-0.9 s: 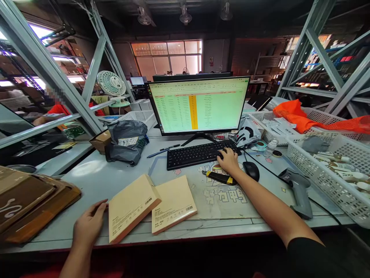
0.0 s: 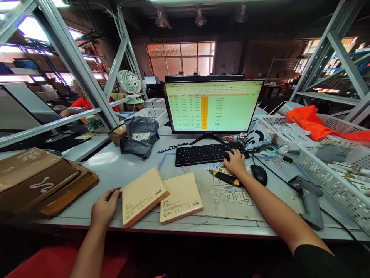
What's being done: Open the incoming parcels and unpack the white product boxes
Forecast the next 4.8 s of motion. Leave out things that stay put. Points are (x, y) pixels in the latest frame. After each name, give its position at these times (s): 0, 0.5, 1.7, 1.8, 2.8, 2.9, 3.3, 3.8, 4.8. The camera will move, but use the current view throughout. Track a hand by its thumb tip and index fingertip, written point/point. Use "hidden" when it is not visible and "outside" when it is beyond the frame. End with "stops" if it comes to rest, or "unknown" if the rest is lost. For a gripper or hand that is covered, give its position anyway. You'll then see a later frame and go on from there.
flat tan product box: (144, 196) (146, 190) (106, 196) stops
black computer mouse: (259, 175) (259, 175) (255, 170) (256, 169) (254, 169) stops
left hand: (117, 189)/(120, 188) (150, 211)/(147, 193) (190, 167)/(187, 159) (194, 165)/(190, 157) unknown
right hand: (225, 158)/(227, 152) (229, 155)/(229, 151) (253, 170)/(257, 163) (253, 169)/(257, 163) (252, 169)/(254, 164) stops

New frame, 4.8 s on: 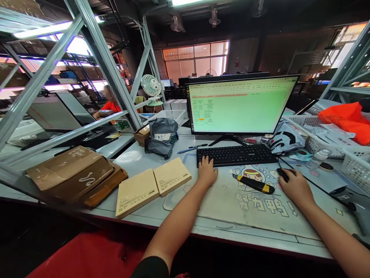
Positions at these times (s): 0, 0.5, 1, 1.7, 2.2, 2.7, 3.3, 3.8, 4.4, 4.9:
black computer mouse: (283, 175) (284, 175) (284, 175) (283, 174) (285, 175) (286, 175) (284, 175) (285, 175) (292, 181) (292, 181)
clear plastic sleeve: hidden hidden hidden hidden hidden hidden hidden hidden (185, 157) (139, 191)
left hand: (216, 169)/(212, 159) (218, 165)/(214, 159) (219, 167)/(215, 158) (221, 166)/(216, 158) (220, 168)/(215, 159) (219, 169)/(215, 159) (230, 200)/(227, 177) (229, 206)/(230, 183) (170, 155)/(167, 153) (144, 194)/(127, 184)
right hand: (281, 176)/(283, 169) (280, 174)/(285, 167) (281, 176)/(283, 170) (282, 176)/(283, 169) (283, 176)/(287, 169) (284, 176)/(287, 170) (282, 176)/(283, 170) (283, 176)/(285, 170) (277, 205)/(270, 191) (275, 228)/(276, 202)

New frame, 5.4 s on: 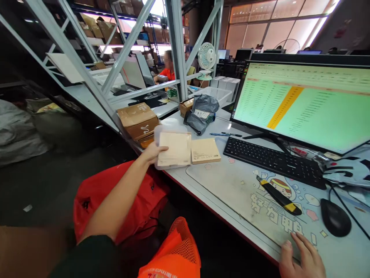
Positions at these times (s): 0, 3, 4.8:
taped brown cardboard parcel with swan logo: (138, 120) (158, 132) (230, 165)
left hand: (174, 147)/(168, 141) (169, 159)/(152, 141) (222, 181)/(213, 164)
right hand: (288, 241)/(292, 232) (321, 213)/(315, 209) outside

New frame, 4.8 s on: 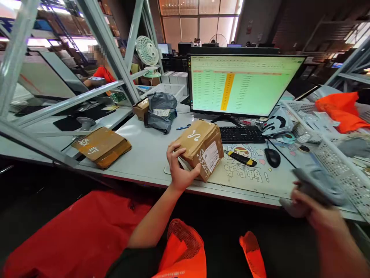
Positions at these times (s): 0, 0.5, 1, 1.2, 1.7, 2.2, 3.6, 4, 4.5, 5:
taped brown cardboard parcel with swan logo: (199, 148) (180, 164) (185, 165) (188, 166) (190, 161) (184, 158) (187, 157) (182, 162) (170, 154) (181, 153)
gray barcode scanner: (317, 189) (297, 190) (310, 180) stops
black and yellow utility knife: (241, 158) (241, 158) (241, 158) (241, 158) (237, 158) (222, 178) (216, 182) (263, 157) (253, 176) (215, 169)
left hand: (197, 163)/(185, 152) (167, 178)/(151, 168) (173, 175)/(167, 170) (169, 180)/(162, 173) (215, 172)/(208, 159) (201, 172)/(196, 161) (191, 177)/(187, 158) (172, 181)/(177, 168) (142, 152)/(148, 150) (192, 166)/(188, 153)
right hand: (290, 191)/(290, 186) (288, 186)/(288, 185) (260, 152)/(264, 147) (243, 142)/(247, 138) (241, 163)/(242, 158) (231, 186)/(224, 174) (222, 190)/(216, 179) (261, 163)/(263, 155) (255, 182)/(255, 172) (219, 174)/(214, 165)

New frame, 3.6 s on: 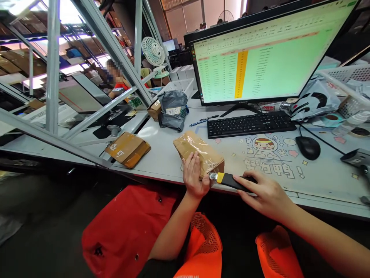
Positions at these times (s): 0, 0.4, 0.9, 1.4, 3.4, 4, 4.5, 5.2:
taped brown cardboard parcel with swan logo: (199, 155) (194, 160) (183, 152) (193, 150) (229, 158) (229, 155) (232, 155) (228, 160)
black and yellow utility knife: (232, 181) (294, 148) (280, 171) (231, 166) (337, 147) (235, 154) (262, 155) (291, 157)
left hand: (205, 175)/(198, 157) (186, 180)/(190, 167) (156, 153)/(162, 149) (205, 163)/(201, 150) (211, 168)/(210, 165) (226, 168)/(223, 161) (224, 168)/(221, 162) (255, 138)/(259, 138)
right hand: (241, 189)/(233, 177) (291, 155)/(294, 145) (284, 178)/(283, 166) (236, 171)/(231, 161) (336, 143)/(348, 145) (244, 155)/(241, 154) unknown

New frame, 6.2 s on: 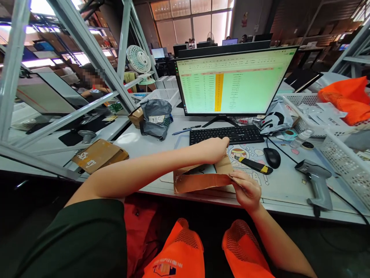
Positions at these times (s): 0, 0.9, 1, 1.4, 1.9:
taped brown cardboard parcel with swan logo: (203, 175) (195, 175) (195, 174) (195, 173) (195, 179)
left hand: (224, 148)/(225, 148) (206, 151)/(203, 153) (205, 149)/(201, 153) (204, 151)/(202, 153) (191, 169)/(195, 166)
right hand: (232, 182)/(230, 182) (212, 173)/(216, 168) (211, 175)/(215, 173) (216, 177)/(213, 182) (184, 173)/(193, 168)

